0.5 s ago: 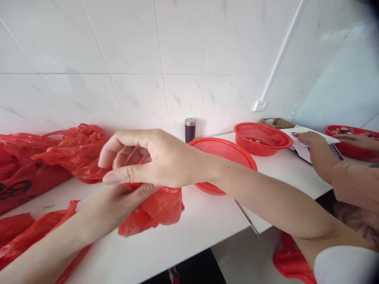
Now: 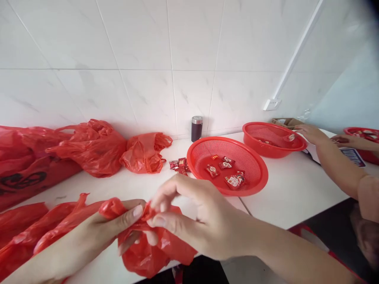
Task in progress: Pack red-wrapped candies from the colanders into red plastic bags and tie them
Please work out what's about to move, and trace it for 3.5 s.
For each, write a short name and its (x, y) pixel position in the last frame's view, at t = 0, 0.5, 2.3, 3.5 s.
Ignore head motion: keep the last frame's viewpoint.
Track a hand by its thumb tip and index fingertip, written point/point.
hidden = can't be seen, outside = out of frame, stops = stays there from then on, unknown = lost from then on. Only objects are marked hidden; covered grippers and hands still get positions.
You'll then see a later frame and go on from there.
red plastic bag: (151, 241) (149, 241) (152, 216) (76, 188)
right hand: (157, 217)/(157, 206) (156, 196)/(147, 188) (181, 189)/(179, 193) (156, 135)/(153, 134)

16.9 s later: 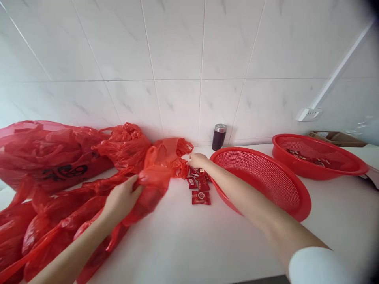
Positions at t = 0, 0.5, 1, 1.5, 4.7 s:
red plastic bag: (148, 189) (132, 181) stops
red plastic bag: (178, 166) (173, 149) (233, 194) (207, 216) hidden
red plastic colander: (318, 157) (318, 157) (318, 157) (318, 157) (288, 191)
left hand: (142, 185)/(142, 184) (172, 163)/(164, 151) (168, 170)/(166, 174) (199, 206)/(199, 200) unknown
right hand: (186, 163)/(188, 162) (188, 143)/(188, 144) (251, 159)/(251, 161) (227, 220)/(224, 204) (359, 243)/(356, 233)

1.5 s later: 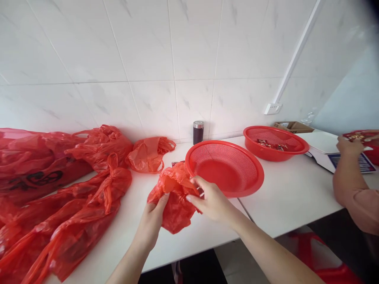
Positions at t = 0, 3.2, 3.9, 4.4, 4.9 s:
red plastic bag: (175, 197) hidden hidden (239, 254) (201, 234)
red plastic colander: (275, 144) (236, 169) (223, 175) stops
handful of red-wrapped candies: hidden (234, 186) (234, 186) (233, 192) (231, 175)
right hand: (189, 196)/(188, 186) (281, 199)/(281, 192) (229, 187)/(222, 163) (233, 207)/(226, 183) (230, 178)/(227, 167)

